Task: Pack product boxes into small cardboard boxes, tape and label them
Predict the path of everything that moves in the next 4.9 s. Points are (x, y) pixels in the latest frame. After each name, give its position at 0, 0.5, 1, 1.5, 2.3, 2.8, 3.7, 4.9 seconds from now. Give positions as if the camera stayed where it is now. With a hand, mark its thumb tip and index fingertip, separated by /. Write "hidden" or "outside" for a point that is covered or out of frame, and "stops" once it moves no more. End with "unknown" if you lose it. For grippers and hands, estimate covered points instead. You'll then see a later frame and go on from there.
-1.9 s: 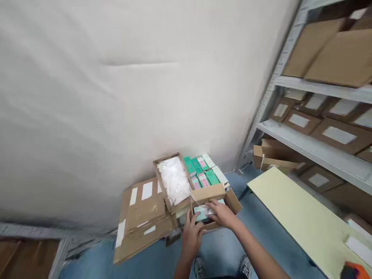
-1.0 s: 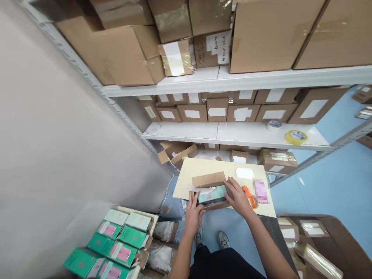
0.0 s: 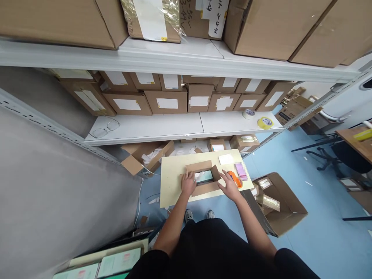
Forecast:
small cardboard box: (203, 177) (202, 178) (201, 178) (203, 175) (212, 176) (212, 177) (212, 179) (224, 177)
orange and blue tape dispenser: (235, 180) (235, 180) (235, 180) (235, 180) (231, 176) (230, 172) (223, 176) (226, 176)
left hand: (196, 181)/(196, 172) (188, 184)/(184, 178) (198, 194)/(195, 183) (195, 181)/(189, 164) (209, 182)/(206, 174) (208, 184)/(207, 176) (212, 186)/(208, 176) (222, 168)/(222, 170)
right hand: (219, 183)/(218, 173) (220, 183)/(222, 172) (210, 190)/(211, 177) (214, 179)/(217, 173) (236, 181)/(234, 177) (234, 177)/(233, 174) (230, 181)/(226, 177) (232, 177)/(232, 177)

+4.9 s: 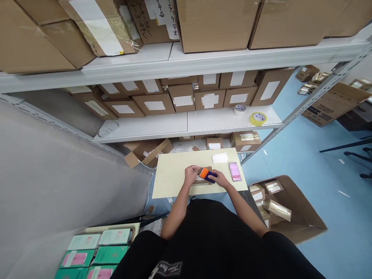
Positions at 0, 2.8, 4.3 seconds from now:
orange and blue tape dispenser: (208, 175) (215, 174) (238, 182)
left hand: (199, 167)/(200, 169) (184, 173)/(177, 172) (197, 168)/(201, 172)
right hand: (208, 176)/(211, 177) (213, 174)/(222, 172) (238, 181)/(245, 186)

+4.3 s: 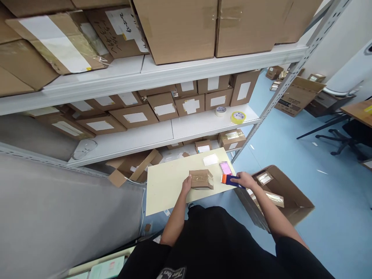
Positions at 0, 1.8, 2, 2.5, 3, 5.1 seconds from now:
small cardboard box: (201, 180) hidden (193, 180) (189, 181) (189, 182) (190, 169)
orange and blue tape dispenser: (230, 180) (213, 175) (196, 174) (203, 175) (216, 179) (216, 176)
right hand: (231, 179)/(238, 182) (212, 173)/(219, 174) (196, 174)/(203, 172) (201, 176)/(207, 172) (206, 181)/(209, 178) (199, 180)/(198, 175)

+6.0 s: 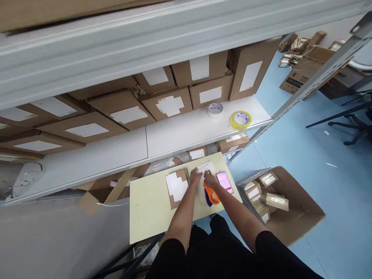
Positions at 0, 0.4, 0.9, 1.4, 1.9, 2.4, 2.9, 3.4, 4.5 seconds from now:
white label sticker: (205, 170) (204, 171) (207, 174) (221, 176) (222, 179) (229, 176) (207, 188) (179, 187) (204, 206)
stack of white labels: (205, 169) (204, 170) (205, 172) (206, 178) (204, 176) (198, 172) (203, 172) (206, 172) (206, 172)
left hand: (203, 172)/(199, 169) (198, 174)/(197, 172) (201, 169)/(201, 176) (212, 178)/(210, 175) (210, 178)/(206, 178) (198, 172)/(197, 172) (197, 181)/(201, 181) (185, 196)/(185, 189) (206, 204)/(206, 197)
right hand: (206, 182)/(202, 175) (209, 177)/(207, 172) (205, 181)/(204, 175) (228, 178)/(225, 174) (229, 179)/(227, 177) (233, 175)/(231, 172) (213, 190)/(211, 177) (198, 199)/(197, 195) (206, 206)/(206, 205)

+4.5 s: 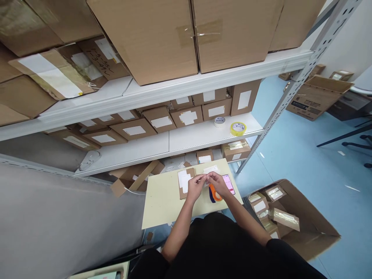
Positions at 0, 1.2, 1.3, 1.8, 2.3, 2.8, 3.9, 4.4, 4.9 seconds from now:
white label sticker: (205, 179) (165, 180) (162, 181) (111, 192) (80, 221) (127, 203) (184, 189) stops
white label backing paper: hidden hidden hidden (150, 179) (116, 187) hidden hidden hidden hidden
left hand: (207, 177)/(207, 176) (163, 184)/(168, 189) (159, 184)/(165, 189) (108, 195)/(118, 197) (77, 225)/(85, 221) (129, 209)/(128, 199) (178, 193)/(179, 195) (180, 194)/(181, 196) (178, 194)/(178, 194)
right hand: (206, 177)/(206, 179) (167, 181)/(171, 185) (161, 183)/(167, 185) (152, 181)/(158, 182) (116, 182)/(123, 182) (129, 202)/(134, 202) (188, 193)/(188, 192) stops

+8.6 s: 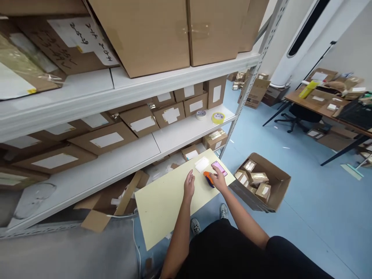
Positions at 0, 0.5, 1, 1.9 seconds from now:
orange and blue tape dispenser: (209, 179) (210, 180) (209, 180) (193, 175)
left hand: (195, 175)/(193, 170) (201, 189)/(199, 185) (202, 192)/(200, 187) (180, 183)/(185, 181)
right hand: (210, 173)/(210, 165) (210, 179)/(210, 178) (210, 181)/(211, 178) (191, 189)/(191, 184)

